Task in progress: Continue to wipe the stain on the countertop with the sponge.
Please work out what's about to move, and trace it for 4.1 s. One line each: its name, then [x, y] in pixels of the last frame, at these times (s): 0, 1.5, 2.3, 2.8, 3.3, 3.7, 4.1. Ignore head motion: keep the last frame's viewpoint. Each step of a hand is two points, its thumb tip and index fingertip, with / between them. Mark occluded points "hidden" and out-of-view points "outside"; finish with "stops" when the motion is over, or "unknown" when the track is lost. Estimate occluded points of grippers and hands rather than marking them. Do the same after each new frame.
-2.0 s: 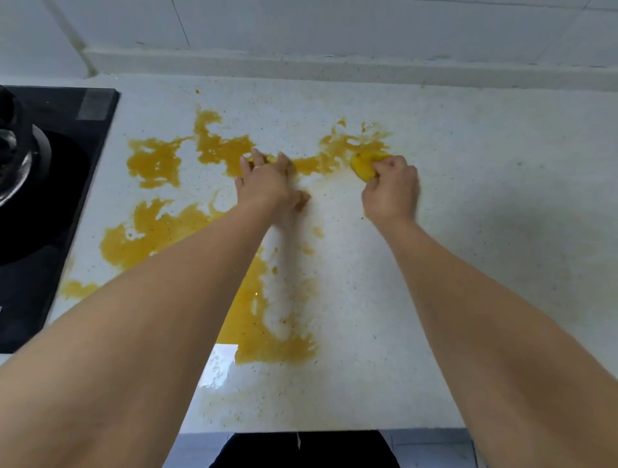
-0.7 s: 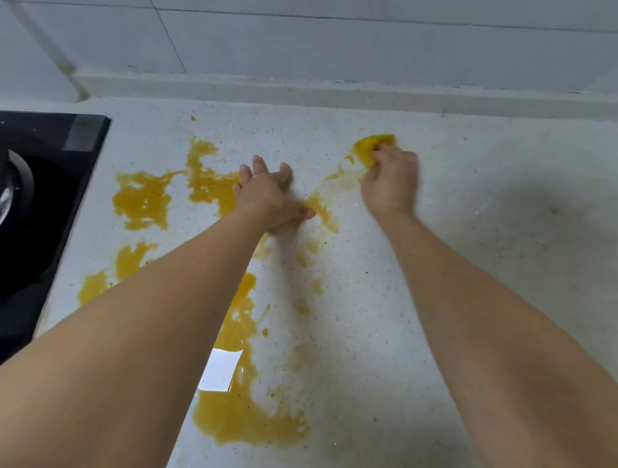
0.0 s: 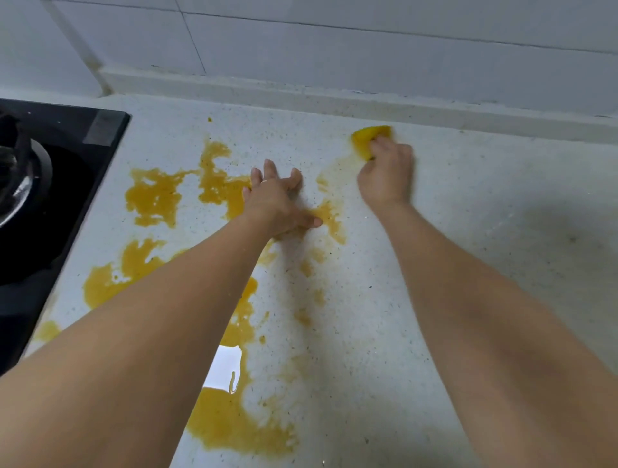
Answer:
yellow sponge: [372, 143] [358, 197] [351, 226] [373, 171] [381, 131] [385, 135] [326, 181]
left hand: [320, 217]/[294, 165] [301, 220]/[270, 171] [300, 229]/[280, 184] [311, 178]/[287, 141] [313, 180]/[289, 142] [312, 179]/[289, 141] [293, 202]/[265, 153]
right hand: [377, 162]/[371, 145] [360, 225]/[355, 189] [338, 254]/[347, 218] [379, 198]/[377, 165] [393, 156]/[381, 140] [393, 162]/[385, 138] [338, 205]/[322, 181]

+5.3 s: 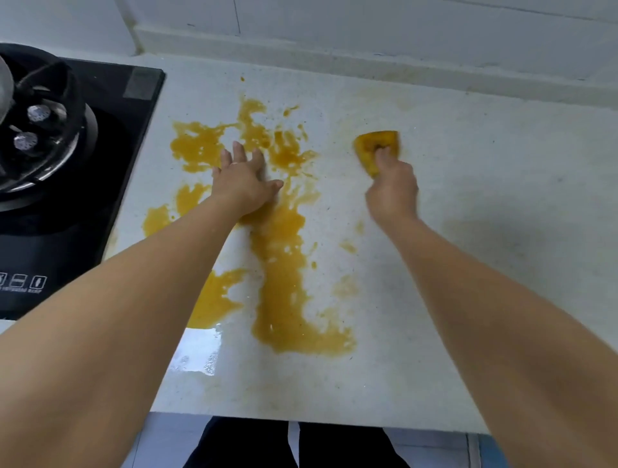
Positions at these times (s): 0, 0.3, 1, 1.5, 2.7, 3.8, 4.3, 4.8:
yellow sponge: [379, 152] [341, 150] [335, 151] [305, 180] [289, 251] [310, 252] [299, 289] [270, 341]
left hand: [279, 177]/[255, 144] [279, 179]/[256, 144] [276, 181]/[257, 145] [274, 180]/[256, 144] [250, 239]/[233, 198] [250, 239]/[233, 198] [235, 298]/[215, 250] [239, 314]/[223, 269]
right hand: [384, 181]/[380, 150] [353, 173]/[348, 144] [352, 177]/[339, 149] [324, 207]/[309, 181] [317, 278]/[295, 246] [328, 277]/[315, 247] [315, 322]/[303, 283] [297, 369]/[273, 331]

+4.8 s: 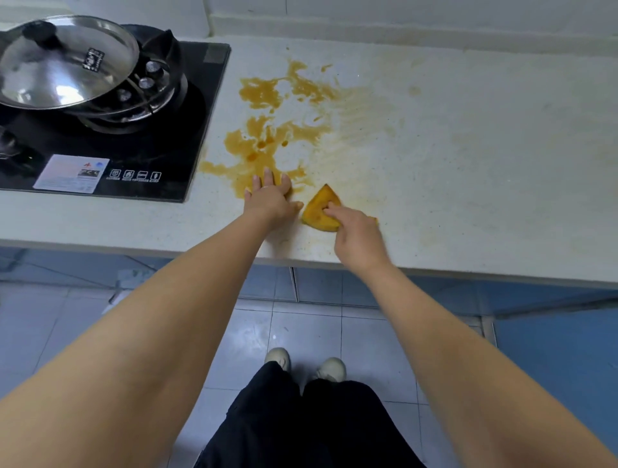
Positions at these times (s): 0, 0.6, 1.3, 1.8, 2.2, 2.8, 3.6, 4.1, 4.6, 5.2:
yellow sponge: [324, 210] [352, 202] [250, 196] [276, 178] [289, 174] [257, 166] [217, 147] [275, 126] [234, 139] [289, 110]
left hand: [298, 199]/[284, 171] [299, 199]/[284, 171] [228, 192]/[215, 163] [225, 193]/[217, 164] [223, 195]/[217, 165] [218, 200]/[215, 166] [209, 157]/[192, 128] [209, 157]/[192, 128] [213, 155]/[192, 127] [236, 118]/[207, 91]
right hand: [346, 228]/[326, 205] [365, 229]/[349, 199] [266, 216]/[254, 192] [288, 201]/[284, 173] [295, 196]/[296, 170] [266, 189]/[266, 161] [231, 169]/[218, 145] [280, 146]/[280, 122] [243, 161]/[235, 136] [290, 130]/[288, 107]

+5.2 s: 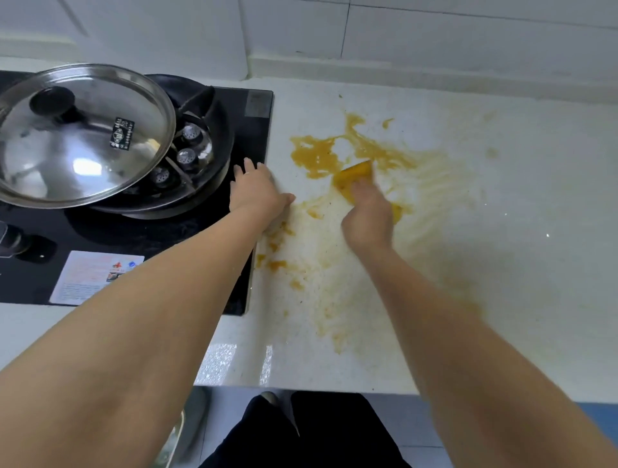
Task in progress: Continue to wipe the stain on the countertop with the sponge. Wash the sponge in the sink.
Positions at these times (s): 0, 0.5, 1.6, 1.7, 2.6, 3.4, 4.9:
yellow sponge: [357, 184] [320, 167] [347, 115] [340, 113] [384, 127] [358, 190] outside
left hand: [291, 191]/[254, 156] [293, 187]/[256, 150] [298, 151]/[256, 119] [299, 151]/[256, 119] [301, 158]/[258, 121] [336, 208]/[292, 171] outside
right hand: [360, 209]/[353, 178] [339, 184]/[322, 161] [356, 137]/[350, 111] [341, 133]/[336, 109] [391, 147]/[385, 124] [378, 209]/[361, 186] outside

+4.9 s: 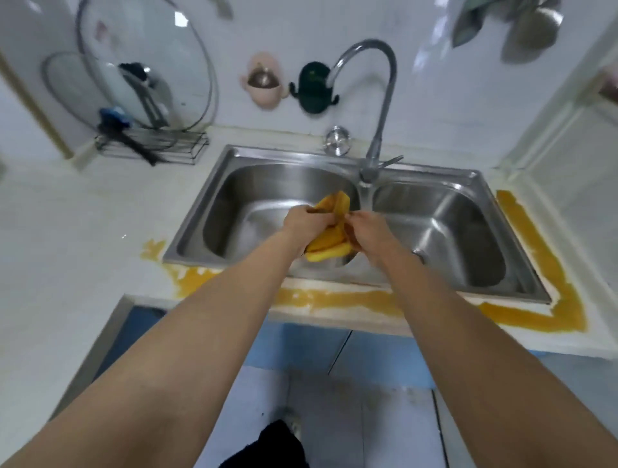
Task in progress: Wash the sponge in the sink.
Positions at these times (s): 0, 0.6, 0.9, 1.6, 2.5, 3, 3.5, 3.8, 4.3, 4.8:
yellow sponge: [330, 230] [340, 171] [344, 171] [311, 179] [302, 196] [309, 196] [306, 179] [305, 188] [304, 199] [305, 175]
left hand: [344, 219]/[331, 220] [348, 161]/[335, 160] [352, 160]/[337, 159] [319, 168]/[305, 166] [315, 187]/[311, 186] [315, 179]/[313, 184] [310, 188]/[314, 187] [313, 171]/[301, 180] [297, 183]/[294, 181] [303, 156]/[301, 170]
right hand: [341, 219]/[338, 225] [392, 151]/[403, 154] [399, 163]/[394, 164] [327, 156]/[322, 172] [304, 169]/[307, 176] [302, 166]/[307, 178] [301, 165]/[304, 173] [309, 176]/[313, 178] [304, 174]/[304, 186] [308, 174]/[309, 177]

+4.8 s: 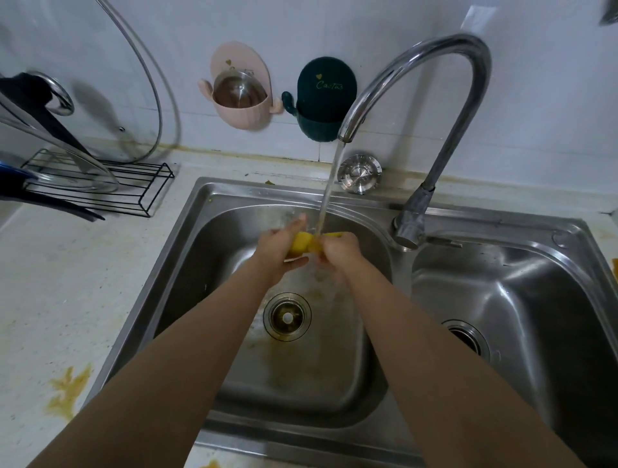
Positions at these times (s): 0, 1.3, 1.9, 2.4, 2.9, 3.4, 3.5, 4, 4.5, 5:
yellow sponge: [309, 243] [319, 264] [308, 253] [308, 273] [305, 277] [333, 270] [345, 268] [348, 259] [339, 275] hidden
chrome faucet lever: [444, 242] [444, 242] [444, 242] [444, 242] [444, 242] [444, 242] [444, 242] [444, 231] [451, 230] [451, 230]
left hand: [306, 217]/[303, 231] [299, 229]/[306, 239] [294, 235]/[300, 248] [302, 255]/[293, 243] [293, 237]/[306, 253] [333, 246]/[327, 257] [344, 245]/[334, 256] [346, 234]/[330, 248] [337, 233]/[340, 253] [313, 261]/[318, 286]
right hand: [313, 241]/[315, 245] [309, 227]/[309, 245] [308, 234]/[306, 241] [303, 235]/[302, 247] [297, 232]/[291, 243] [347, 231]/[337, 249] [390, 230]/[392, 244] [443, 227]/[441, 230] [327, 234]/[326, 251] [324, 255]/[314, 272]

